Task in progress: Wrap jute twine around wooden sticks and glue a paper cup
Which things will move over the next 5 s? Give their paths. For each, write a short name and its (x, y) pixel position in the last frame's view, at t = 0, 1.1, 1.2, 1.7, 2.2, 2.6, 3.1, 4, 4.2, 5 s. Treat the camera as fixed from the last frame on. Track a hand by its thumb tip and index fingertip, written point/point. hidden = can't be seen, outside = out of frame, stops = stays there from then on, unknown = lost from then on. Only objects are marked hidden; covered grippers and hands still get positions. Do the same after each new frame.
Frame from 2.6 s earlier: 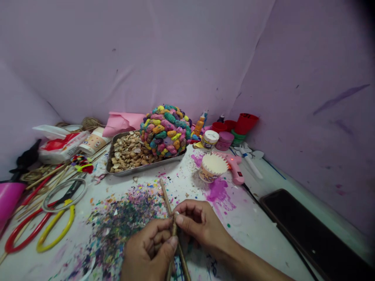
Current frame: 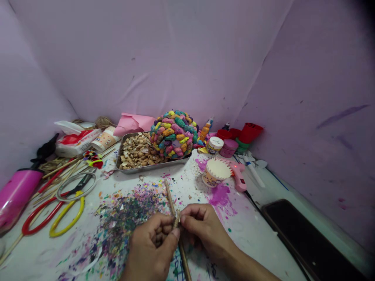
wooden stick: (175, 230) (170, 249) stops
left hand: (183, 229)/(179, 230) (179, 224)/(180, 233) (178, 225)/(180, 234) (171, 224)/(172, 236) (173, 223)/(176, 235) (170, 224)/(174, 235) (171, 224)/(176, 241) (178, 220)/(177, 234) (176, 223)/(177, 236) (173, 225)/(175, 234)
right hand: (177, 217)/(179, 227) (182, 225)/(181, 227) (182, 224)/(182, 226) (180, 228)/(180, 231) (179, 227)/(180, 228) (178, 227)/(179, 230) (178, 226)/(178, 229) (178, 220)/(176, 233) stops

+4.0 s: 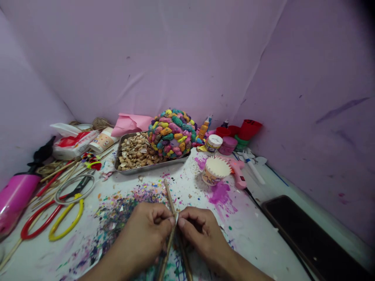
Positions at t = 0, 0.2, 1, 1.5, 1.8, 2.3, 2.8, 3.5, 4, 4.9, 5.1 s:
wooden stick: (168, 251) (168, 250) (168, 249) (168, 248) (167, 250) (165, 258) (169, 253) (164, 252) (167, 255) stops
left hand: (177, 220)/(177, 234) (175, 223)/(177, 236) (172, 225)/(175, 234) (174, 222)/(175, 235) (171, 223)/(174, 233) (170, 222)/(170, 234) (175, 223)/(175, 233) (170, 221)/(170, 231) (171, 225)/(171, 233) (170, 224)/(170, 230) (169, 224)/(169, 230)
right hand: (178, 220)/(176, 233) (177, 219)/(177, 232) (177, 219)/(176, 232) (177, 219)/(176, 233) (178, 221)/(176, 234) (177, 223)/(172, 231) (181, 227)/(179, 230) (174, 225)/(173, 228) (179, 229)/(180, 230) (177, 224)/(177, 227) (176, 224)/(177, 228)

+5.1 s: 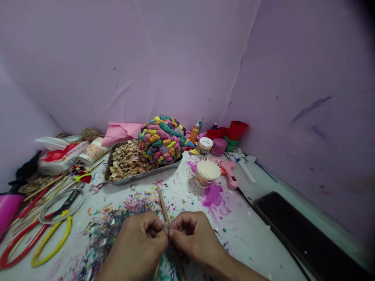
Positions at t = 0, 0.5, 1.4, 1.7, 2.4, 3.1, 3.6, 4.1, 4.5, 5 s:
wooden stick: (158, 269) (157, 271) (160, 262) (159, 269) outside outside outside (147, 265) (232, 228) (218, 230)
left hand: (161, 234)/(161, 241) (162, 234)/(162, 242) (169, 228)/(166, 235) (171, 235)/(165, 250) outside (133, 236)/(126, 252) (101, 246)/(125, 223) (156, 262)/(156, 266) (152, 225)/(156, 218) (145, 221)/(153, 218)
right hand: (169, 233)/(170, 237) (170, 235)/(171, 235) (176, 234)/(175, 233) (178, 230)/(178, 228) (163, 258)/(172, 254) outside/(153, 267) outside unknown

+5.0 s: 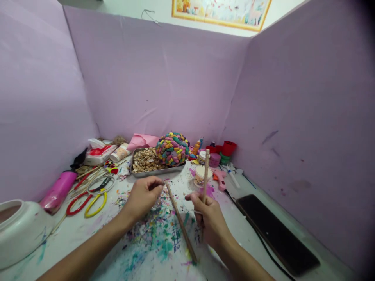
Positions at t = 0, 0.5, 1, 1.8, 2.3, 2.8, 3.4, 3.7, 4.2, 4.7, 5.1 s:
wooden stick: (204, 195) (200, 200) (202, 196) (202, 198) (198, 201) (193, 202) (190, 208) (188, 209) (181, 213) (163, 221) (178, 206)
thin roll of white tape: (100, 184) (100, 184) (108, 182) (169, 206) (170, 204) (142, 200) (112, 195) stops
left hand: (164, 188)/(167, 191) (108, 178)/(106, 181) (118, 184)/(114, 185) (175, 220)/(173, 234) (171, 216)/(171, 225) (170, 209)/(165, 221) (162, 207)/(158, 218) (169, 221)/(167, 229) (142, 171)/(140, 177) (151, 179)/(147, 173) (140, 167)/(139, 175)
right hand: (191, 192)/(187, 199) (190, 195)/(181, 203) (188, 196)/(184, 203) (180, 207)/(181, 206) (180, 207)/(184, 214) (179, 212)/(181, 219) (175, 216)/(178, 223) (173, 219)/(178, 226) (181, 212)/(166, 224) (165, 226)/(145, 235) (169, 207)/(166, 206)

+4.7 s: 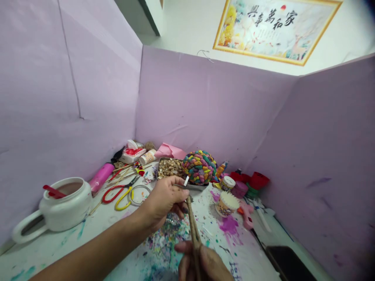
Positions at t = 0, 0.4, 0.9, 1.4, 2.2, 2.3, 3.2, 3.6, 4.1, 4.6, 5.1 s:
wooden stick: (194, 238) (212, 228) (214, 245) (213, 247) (214, 247) (214, 248) (206, 231) (208, 238) (197, 228) (200, 261) (210, 267)
small white tape strip: (186, 181) (185, 178) (198, 217) (202, 228) (202, 234) (203, 234) (202, 210) hidden hidden hidden hidden
left hand: (192, 193)/(186, 186) (187, 179)/(182, 185) (200, 215)/(186, 219) (206, 222)/(191, 228) (213, 230)/(195, 234) (212, 231)/(193, 233) (201, 207)/(204, 212) (210, 215)/(206, 234) (204, 203)/(201, 219) (212, 217)/(207, 233) (229, 253)/(214, 264)
right hand: (199, 245)/(173, 247) (205, 226)/(198, 224) (213, 246)/(202, 244) (210, 248)/(198, 242) (210, 249)/(200, 243) (210, 249)/(201, 242) (206, 232)/(190, 233) (208, 242)/(190, 246) (199, 222)/(191, 242) (221, 211)/(212, 213) (217, 218)/(210, 226)

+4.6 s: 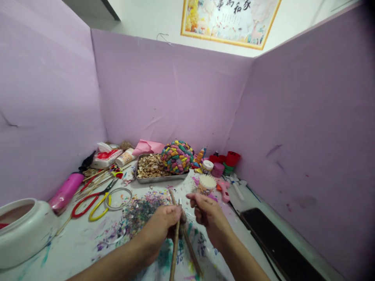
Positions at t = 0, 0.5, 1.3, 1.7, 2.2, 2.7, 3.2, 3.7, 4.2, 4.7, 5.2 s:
wooden stick: (175, 248) (186, 250) (181, 256) (180, 257) (175, 248) (167, 250) (161, 264) (167, 260) stops
left hand: (184, 203)/(182, 220) (201, 232)/(191, 245) (193, 245)/(180, 249) (192, 239)/(180, 250) (186, 229)/(178, 243) (178, 216)/(171, 203) (182, 233)/(180, 220) (183, 236)/(184, 225) (184, 238)/(185, 225) (185, 239)/(188, 228) (184, 237)/(187, 229)
right hand: (195, 195)/(188, 199) (190, 203)/(187, 212) (190, 205)/(181, 214) (185, 212)/(179, 220) (182, 213)/(184, 225) (187, 209)/(184, 212) (186, 222)/(182, 222) (186, 222)/(183, 227) (188, 223)/(185, 228) stops

